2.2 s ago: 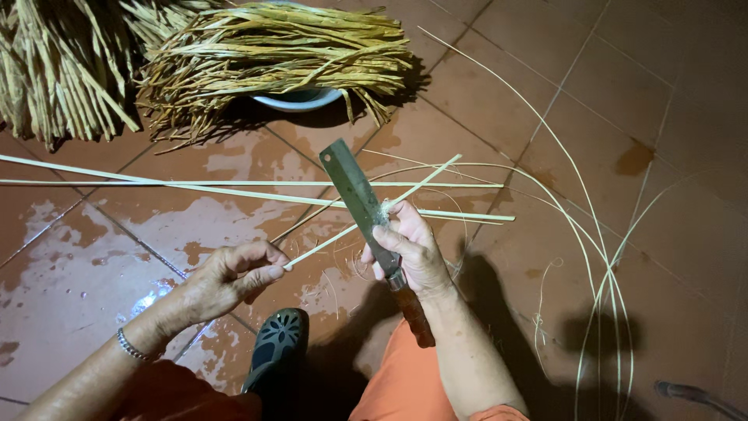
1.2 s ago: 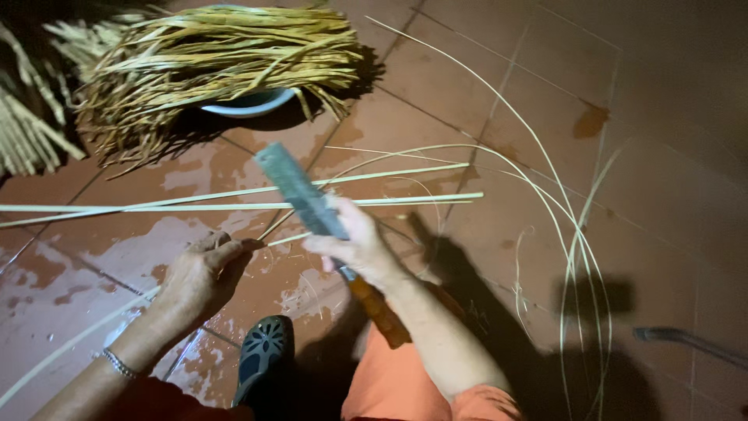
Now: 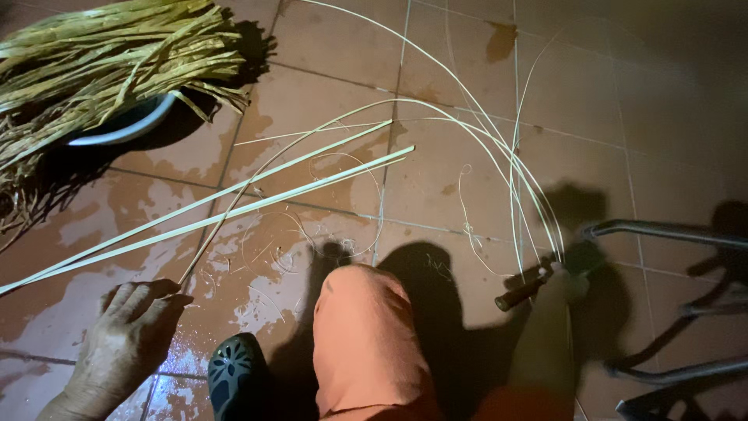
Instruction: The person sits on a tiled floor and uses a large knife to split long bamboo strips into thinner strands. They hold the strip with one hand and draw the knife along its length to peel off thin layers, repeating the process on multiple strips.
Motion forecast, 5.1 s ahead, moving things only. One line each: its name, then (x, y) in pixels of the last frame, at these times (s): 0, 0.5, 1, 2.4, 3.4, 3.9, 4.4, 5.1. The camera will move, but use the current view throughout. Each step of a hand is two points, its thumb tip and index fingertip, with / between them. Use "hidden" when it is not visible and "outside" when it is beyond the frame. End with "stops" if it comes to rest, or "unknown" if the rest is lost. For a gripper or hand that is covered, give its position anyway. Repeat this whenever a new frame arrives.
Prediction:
large knife with wooden handle: (540, 281) (499, 232) (334, 206) (219, 300) (253, 256) (206, 311) (211, 308) (221, 294)
thin shaved bamboo strip: (514, 199) (485, 169) (458, 172) stops
long curved bamboo strip: (442, 112) (442, 112) (366, 111) (208, 265) (188, 288) (197, 282) (196, 277) (199, 282)
left hand: (175, 313)/(182, 298) (166, 288)/(169, 281) (199, 260)/(200, 259) (173, 285)/(182, 291) (148, 313)/(166, 321) (176, 302)/(191, 304) (170, 298)/(172, 299) (174, 308)/(168, 309)
right hand: (562, 255)/(585, 254) (510, 201)/(506, 198) (325, 175)/(316, 170) (192, 284)/(185, 262) (242, 234)/(238, 229) (186, 298)/(185, 282) (187, 296)/(182, 269) (199, 285)/(199, 263)

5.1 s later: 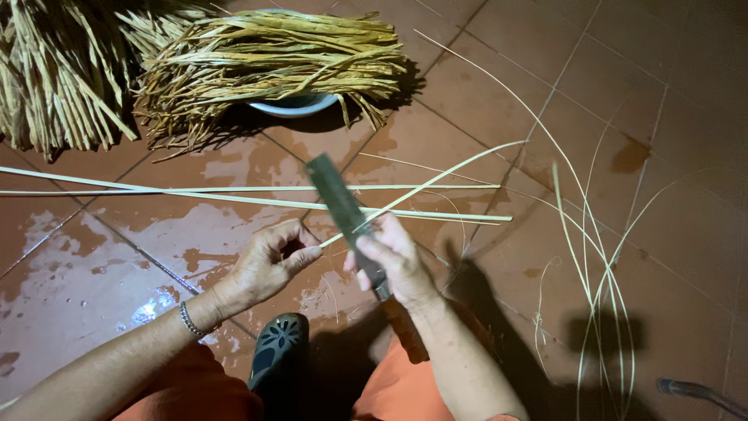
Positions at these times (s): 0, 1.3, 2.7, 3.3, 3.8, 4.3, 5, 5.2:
large knife with wooden handle: (369, 257) (349, 267) (387, 240) (363, 256) (400, 237) (347, 265) (395, 236) (397, 235)
long curved bamboo strip: (320, 246) (321, 249) (286, 263) (317, 253) (295, 266) (318, 251) (295, 266) (297, 263)
left hand: (319, 255)/(313, 254) (323, 254)/(332, 251) (279, 270)/(288, 252) (314, 260)/(314, 257) (291, 274)/(289, 276) (311, 262)/(319, 256) (284, 272)/(290, 279) (286, 273)/(292, 271)
right hand: (362, 243)/(358, 227) (346, 249)/(345, 235) (386, 224)/(386, 216) (361, 240)/(357, 224) (401, 219)/(399, 214) (345, 251)/(344, 235) (397, 222)/(394, 216) (403, 217)/(399, 212)

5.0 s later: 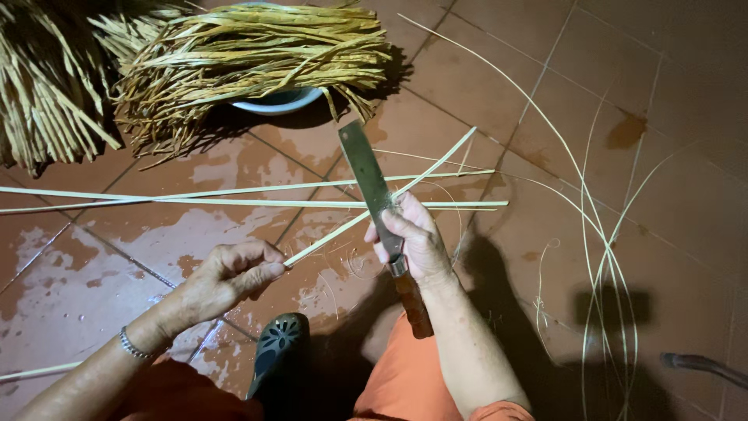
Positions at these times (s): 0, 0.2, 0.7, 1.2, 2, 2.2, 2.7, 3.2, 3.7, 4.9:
large knife with wooden handle: (387, 228) (390, 227) (350, 266) (360, 257) (360, 260) (360, 260) (351, 264) (389, 249) (363, 253) (360, 248)
long curved bamboo strip: (286, 263) (289, 261) (308, 244) (302, 238) (305, 235) (306, 233) (302, 217) (276, 206) (306, 224) (310, 223)
left hand: (277, 270)/(283, 276) (279, 270)/(286, 268) (301, 249)/(306, 253) (297, 242)/(305, 242) (299, 240)/(308, 244) (301, 236)/(310, 241) (295, 222)/(305, 226) (275, 208)/(278, 217) (299, 229)/(305, 235) (301, 228)/(315, 227)
right hand: (389, 214)/(386, 207) (394, 209)/(391, 204) (348, 254)/(338, 229) (358, 244)/(351, 208) (355, 244)/(345, 204) (354, 243)/(343, 205) (353, 246)/(340, 210) (391, 233)/(383, 194) (356, 236)/(343, 199) (355, 236)/(347, 200)

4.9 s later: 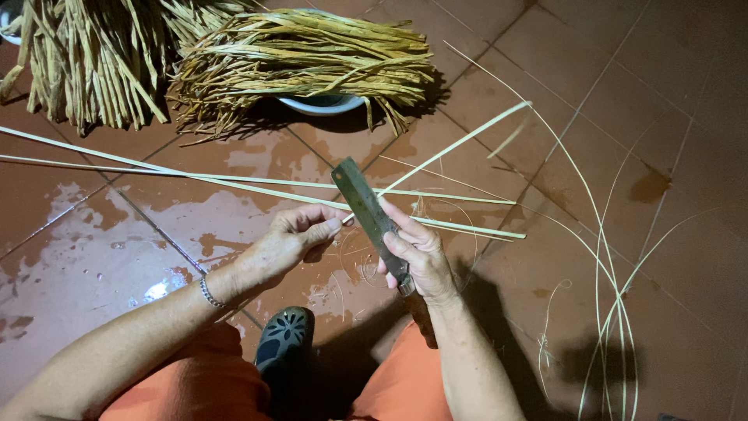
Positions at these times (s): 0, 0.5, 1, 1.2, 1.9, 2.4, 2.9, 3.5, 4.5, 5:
large knife with wooden handle: (388, 251) (430, 240) (382, 260) (400, 254) (433, 243) (452, 245) (369, 251) (390, 256) (371, 265) (395, 251)
long curved bamboo strip: (344, 221) (338, 220) (337, 242) (339, 248) (304, 248) (284, 269) (341, 236) (361, 244) (350, 245) (350, 244)
left hand: (334, 225)/(347, 225) (334, 223)/(338, 228) (330, 250)/(330, 243) (330, 256)/(332, 249) (269, 267)/(271, 252) (233, 303)/(256, 255) (337, 247)/(347, 226) (347, 256)/(355, 245) (350, 250)/(363, 243) (337, 255)/(351, 245)
right hand: (386, 239)/(381, 204) (429, 213)/(431, 179) (379, 241)/(374, 229) (402, 232)/(395, 224) (437, 224)/(427, 217) (464, 240)/(453, 217) (371, 240)/(367, 222) (395, 238)/(386, 227) (374, 249)/(369, 230) (403, 235)/(390, 221)

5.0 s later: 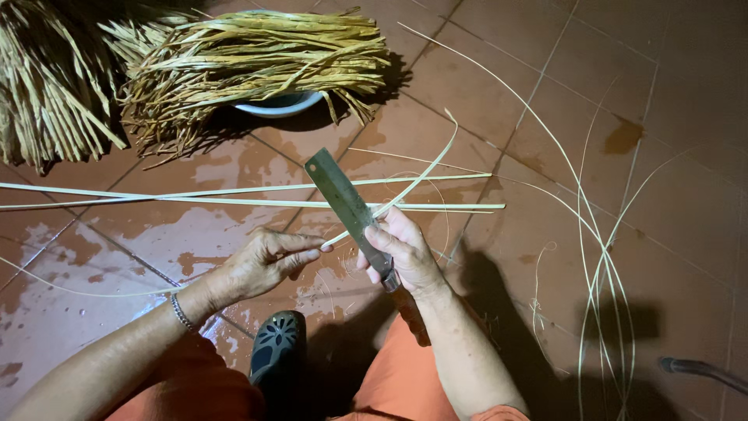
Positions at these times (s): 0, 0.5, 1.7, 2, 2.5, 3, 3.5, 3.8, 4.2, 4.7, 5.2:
large knife with wooden handle: (369, 246) (388, 237) (388, 240) (363, 255) (362, 258) (402, 239) (350, 263) (365, 256) (391, 245) (385, 237) (360, 257)
long curved bamboo strip: (325, 246) (300, 260) (309, 258) (321, 255) (328, 252) (314, 260) (330, 254) (331, 252) (317, 260) (302, 262) (325, 244)
left hand: (314, 258)/(328, 246) (291, 271)/(303, 259) (297, 272)/(313, 258) (322, 264)/(331, 249) (317, 264)/(332, 248) (301, 272)/(317, 261) (327, 261)/(337, 259) (322, 263)/(338, 250) (305, 271)/(321, 261) (283, 275)/(289, 259) (298, 254)/(301, 247)
right hand: (373, 229)/(361, 217) (393, 218)/(385, 211) (392, 222)/(383, 219) (362, 238)/(359, 230) (366, 243)/(358, 233) (403, 220)/(392, 218) (351, 248)/(347, 235) (371, 238)/(358, 233) (399, 223)/(385, 215) (387, 223)/(373, 206) (367, 256)/(358, 244)

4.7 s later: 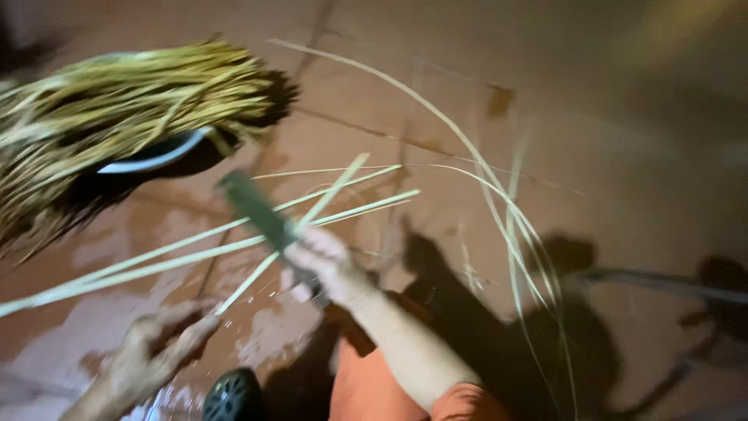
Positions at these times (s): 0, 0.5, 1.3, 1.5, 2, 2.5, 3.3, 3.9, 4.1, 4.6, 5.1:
large knife with wooden handle: (297, 262) (275, 290) (283, 280) (310, 269) (356, 241) (317, 278) (287, 294) (311, 274) (343, 250) (302, 290) (343, 250)
long curved bamboo strip: (219, 312) (245, 284) (242, 305) (238, 307) (224, 314) (227, 297) (256, 283) (260, 290) (254, 293) (250, 288) (224, 281)
left hand: (207, 330)/(212, 311) (224, 301)/(227, 292) (231, 314)/(235, 311) (231, 323)/(241, 319) (218, 325)/(225, 321) (225, 304)/(231, 295) (255, 304)/(261, 281) (252, 311)/(261, 291) (245, 313)/(254, 293) (251, 300)/(261, 282) (223, 288)/(222, 286)
right hand: (293, 248)/(277, 233) (280, 287)/(271, 277) (286, 278)/(269, 270) (306, 255)/(287, 238) (355, 218)/(339, 209) (313, 261)/(296, 231) (284, 281)/(279, 262) (308, 255)/(299, 249) (340, 228)/(330, 226) (295, 275)/(280, 255) (337, 225)/(329, 208)

